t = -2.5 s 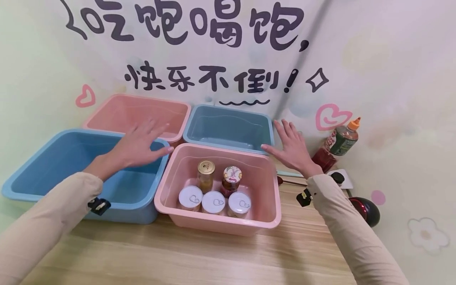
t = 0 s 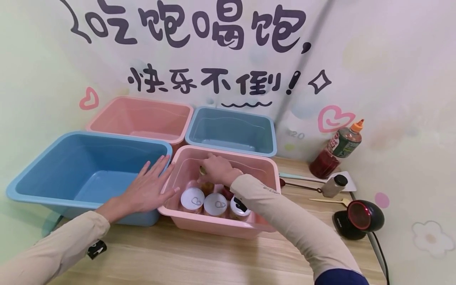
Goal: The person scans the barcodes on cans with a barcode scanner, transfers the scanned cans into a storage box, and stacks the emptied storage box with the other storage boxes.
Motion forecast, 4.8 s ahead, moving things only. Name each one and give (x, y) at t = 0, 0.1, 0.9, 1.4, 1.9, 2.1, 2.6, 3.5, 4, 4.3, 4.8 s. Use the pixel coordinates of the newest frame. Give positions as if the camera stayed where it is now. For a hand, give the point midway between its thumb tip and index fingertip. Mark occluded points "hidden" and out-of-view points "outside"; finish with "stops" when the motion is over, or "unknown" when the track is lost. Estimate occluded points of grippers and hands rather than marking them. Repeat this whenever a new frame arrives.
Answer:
clear can of yellow drink with gold lid: (206, 179) (206, 179) (207, 173) (216, 165) (230, 159) (238, 157) (263, 156) (313, 166) (324, 186) (330, 195) (339, 207)
right hand: (197, 176) (196, 176) (203, 167) (214, 158) (232, 150) (241, 145) (265, 145) (320, 157) (332, 177) (337, 187) (348, 195)

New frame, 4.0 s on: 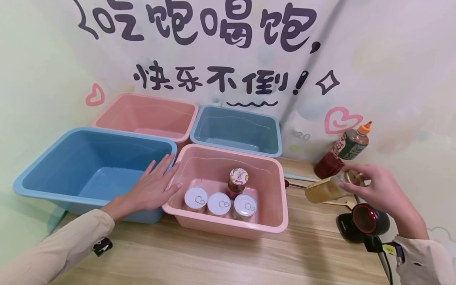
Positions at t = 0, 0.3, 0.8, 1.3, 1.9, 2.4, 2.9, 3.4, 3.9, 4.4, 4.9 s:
clear can of yellow drink with gold lid: (331, 188) (336, 198) (346, 210) (345, 196) (321, 152) (285, 125) (255, 113) (228, 106) (206, 103) (191, 106) (180, 110)
right hand: (339, 179) (344, 190) (355, 198) (353, 184) (325, 138) (287, 107) (252, 96) (224, 91) (203, 88) (187, 91) (176, 96)

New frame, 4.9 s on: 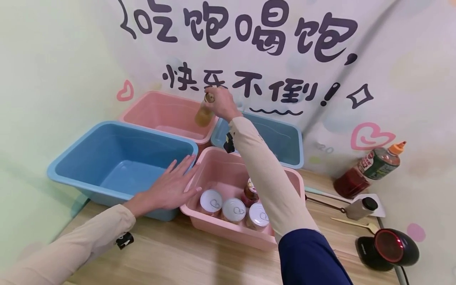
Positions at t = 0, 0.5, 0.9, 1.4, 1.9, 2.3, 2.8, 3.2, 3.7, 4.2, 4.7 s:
clear can of yellow drink with gold lid: (205, 112) (205, 117) (205, 119) (203, 122) (204, 123) (203, 124) (203, 127) (202, 128) stops
right hand: (203, 98) (202, 107) (201, 109) (200, 113) (200, 113) (200, 115) (198, 119) (198, 122) (198, 122) (198, 125) (197, 127)

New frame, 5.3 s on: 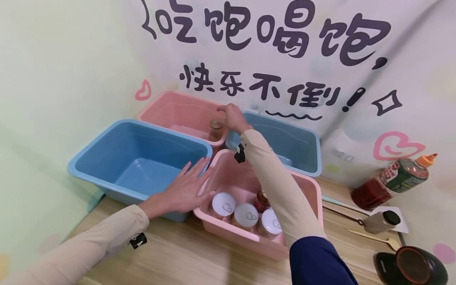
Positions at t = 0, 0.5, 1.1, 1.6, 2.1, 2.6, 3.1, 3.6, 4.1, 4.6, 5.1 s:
jar with pink label and patterned lid: (263, 199) (263, 199) (263, 199) (263, 199) (263, 199) (282, 197) (277, 197) (276, 197) (280, 194) (302, 189) (340, 180)
right hand: (216, 116) (232, 114) (252, 137) (261, 163) (265, 187) (264, 193) (258, 195) (259, 191) (263, 191) (281, 180) (324, 175)

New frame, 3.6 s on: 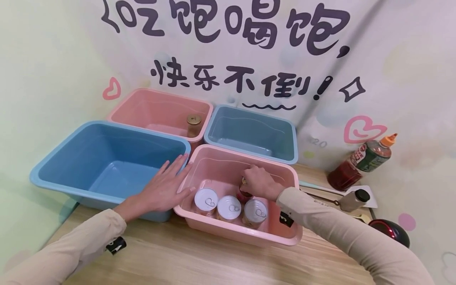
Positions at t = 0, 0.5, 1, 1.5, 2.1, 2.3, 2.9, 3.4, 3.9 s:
jar with pink label and patterned lid: (246, 188) (248, 186) (260, 179) (293, 167) (346, 189) (358, 201) (369, 222) (370, 227) (371, 228)
right hand: (239, 184) (242, 183) (258, 172) (296, 164) (352, 185) (363, 199) (376, 224) (378, 230) (377, 230)

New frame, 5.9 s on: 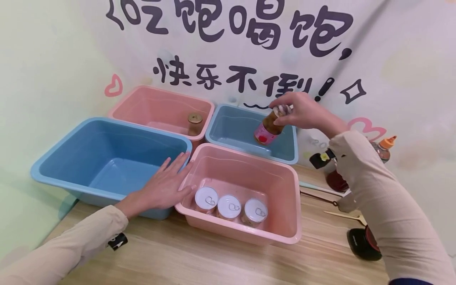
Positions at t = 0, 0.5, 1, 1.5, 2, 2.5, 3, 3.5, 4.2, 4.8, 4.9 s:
jar with pink label and patterned lid: (271, 126) (247, 114) (222, 111) (202, 112) (194, 121) (192, 126) (190, 128) (188, 130) stops
right hand: (271, 114) (245, 102) (219, 100) (200, 102) (190, 113) (185, 122) (182, 125) (181, 128) stops

